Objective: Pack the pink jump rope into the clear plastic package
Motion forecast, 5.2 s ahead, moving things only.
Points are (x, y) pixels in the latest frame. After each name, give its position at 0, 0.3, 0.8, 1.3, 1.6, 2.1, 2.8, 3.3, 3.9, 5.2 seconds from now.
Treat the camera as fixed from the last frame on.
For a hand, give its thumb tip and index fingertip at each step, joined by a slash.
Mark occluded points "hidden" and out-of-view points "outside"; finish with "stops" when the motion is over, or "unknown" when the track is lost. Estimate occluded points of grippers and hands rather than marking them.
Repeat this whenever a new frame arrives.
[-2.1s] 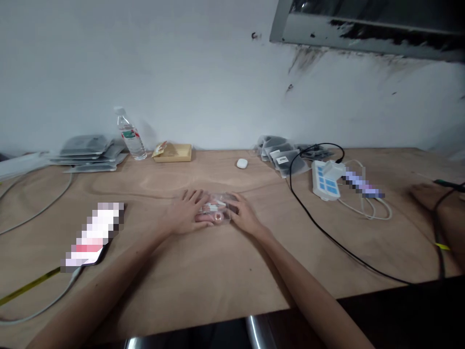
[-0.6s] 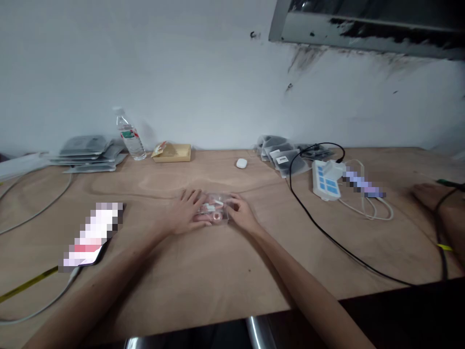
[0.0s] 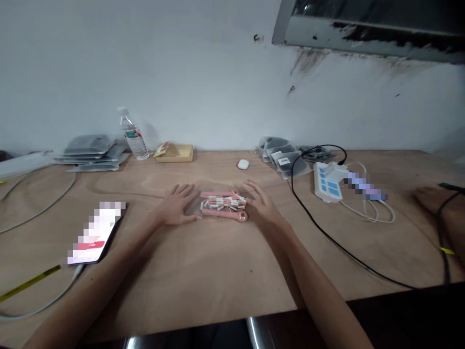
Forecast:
pink and white beaded jump rope: (223, 205) (221, 208) (239, 199) (215, 216) (204, 211) (212, 210) (210, 213) (213, 212) (216, 212) (219, 214)
clear plastic bag: (199, 204) (197, 207) (196, 184) (203, 176) stops
left hand: (200, 219)/(200, 192) (200, 226)/(204, 194) (192, 195)/(184, 180) (184, 197)/(176, 184) (187, 207)/(181, 193) (185, 204)/(188, 190) (211, 223)/(212, 202) (211, 224)/(212, 203) (205, 225)/(212, 202) (224, 218)/(230, 224)
right hand: (244, 200)/(242, 186) (226, 220)/(222, 198) (242, 209)/(241, 193) (224, 227)/(217, 207) (212, 225)/(205, 203) (218, 223)/(212, 200) (217, 214)/(212, 197) (219, 213)/(217, 196) (233, 196)/(224, 188) (214, 195)/(204, 207)

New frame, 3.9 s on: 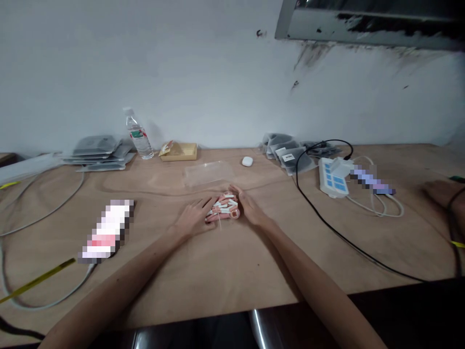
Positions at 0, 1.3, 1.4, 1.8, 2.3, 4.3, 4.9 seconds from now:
left hand: (211, 222)/(218, 199) (230, 214)/(236, 220) (231, 212)/(235, 216) unknown
right hand: (239, 192)/(229, 185) (219, 192)/(209, 204) (224, 183)/(208, 193) (233, 178)/(212, 186) (213, 180)/(204, 191) (219, 179)/(200, 186) (218, 175)/(200, 184)

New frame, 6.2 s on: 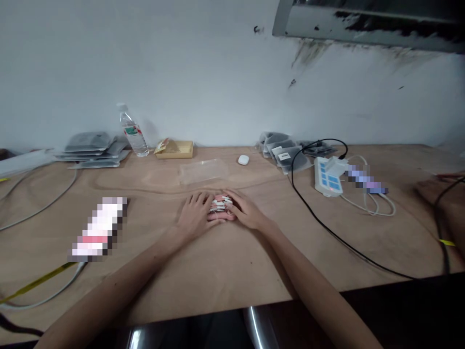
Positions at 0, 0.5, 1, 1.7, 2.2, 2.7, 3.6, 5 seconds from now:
pink and white beaded jump rope: (218, 207) (216, 207) (215, 206) (216, 207) (215, 206) (215, 206) (224, 205) (228, 197)
clear plastic bag: (204, 172) (204, 172) (204, 172) (204, 172) (204, 172) (204, 172) (187, 185) (196, 198)
left hand: (226, 219)/(220, 202) (211, 217)/(214, 199) (212, 215)/(213, 199) (211, 215)/(213, 199) (211, 215)/(212, 198) (208, 207)/(209, 190) (186, 191)/(182, 182) (198, 212)/(196, 187)
right hand: (227, 203)/(221, 191) (223, 206)/(221, 190) (224, 209)/(221, 190) (223, 210)/(221, 191) (222, 209)/(220, 191) (220, 217)/(219, 193) (230, 217)/(226, 197) (236, 203)/(233, 190)

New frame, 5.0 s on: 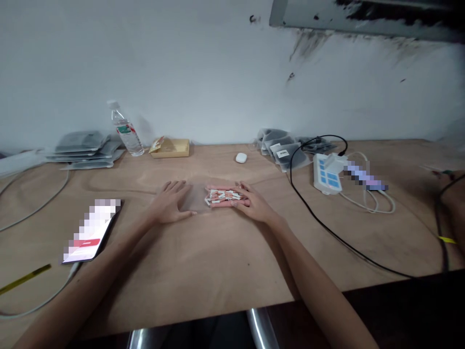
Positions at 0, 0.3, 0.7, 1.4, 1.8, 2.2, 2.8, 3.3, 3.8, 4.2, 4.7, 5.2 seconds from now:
pink and white beaded jump rope: (225, 197) (224, 200) (224, 203) (214, 205) (211, 205) (214, 205) (213, 205) (212, 205) (207, 206) (207, 208) (204, 209) (204, 206)
clear plastic bag: (193, 199) (194, 200) (197, 204) (202, 205) stops
left hand: (195, 213)/(193, 187) (195, 215)/(196, 188) (195, 223)/(199, 193) (201, 221)/(200, 193) (203, 219)/(203, 193) (202, 219)/(202, 193) (202, 220)/(202, 193) (202, 220)/(203, 194) (204, 221)/(206, 195) (207, 225)/(209, 198) (208, 224)/(210, 197) (209, 220)/(205, 194)
right hand: (233, 203)/(230, 189) (229, 207)/(226, 191) (229, 208)/(227, 191) (227, 198)/(221, 190) (228, 196)/(223, 185) (233, 212)/(227, 191) unknown

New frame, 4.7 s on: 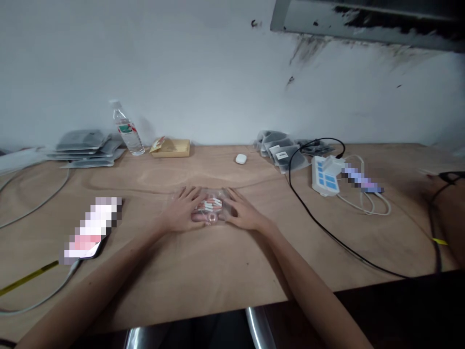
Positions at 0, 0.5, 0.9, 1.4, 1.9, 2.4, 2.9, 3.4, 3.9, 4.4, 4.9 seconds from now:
pink and white beaded jump rope: (204, 208) (204, 205) (203, 203) (205, 204) (207, 200) (209, 199) (215, 205) stops
clear plastic bag: (204, 207) (204, 204) (204, 202) (205, 204) (207, 200) (209, 198) (215, 207) stops
left hand: (208, 223)/(210, 197) (209, 220)/(206, 193) (208, 218)/(206, 192) (209, 218)/(206, 193) (211, 214)/(207, 190) (208, 209)/(206, 190) (197, 204)/(203, 192) (195, 211)/(196, 193) stops
right hand: (221, 215)/(218, 195) (221, 212)/(213, 201) (229, 200)/(225, 190) (218, 222)/(218, 192) (216, 215)/(219, 190) (220, 210)/(222, 190) (233, 202)/(225, 191) stops

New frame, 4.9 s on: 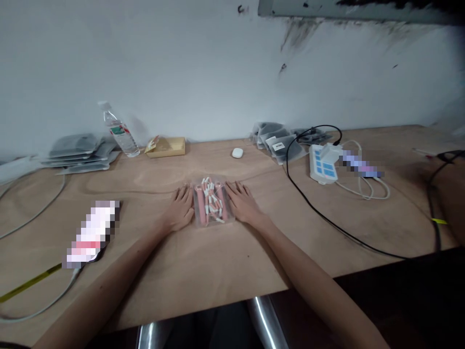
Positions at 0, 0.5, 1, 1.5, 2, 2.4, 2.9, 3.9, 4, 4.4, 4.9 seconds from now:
pink and white beaded jump rope: (211, 201) (211, 201) (212, 201) (205, 204) (205, 194) (209, 192) stops
clear plastic bag: (211, 203) (211, 203) (212, 202) (205, 205) (205, 194) (209, 191) stops
left hand: (192, 208)/(195, 189) (191, 208)/(191, 189) (195, 208)/(192, 190) (196, 206)/(191, 189) (192, 188)/(188, 184) (205, 199)/(197, 184) (202, 199)/(196, 182) stops

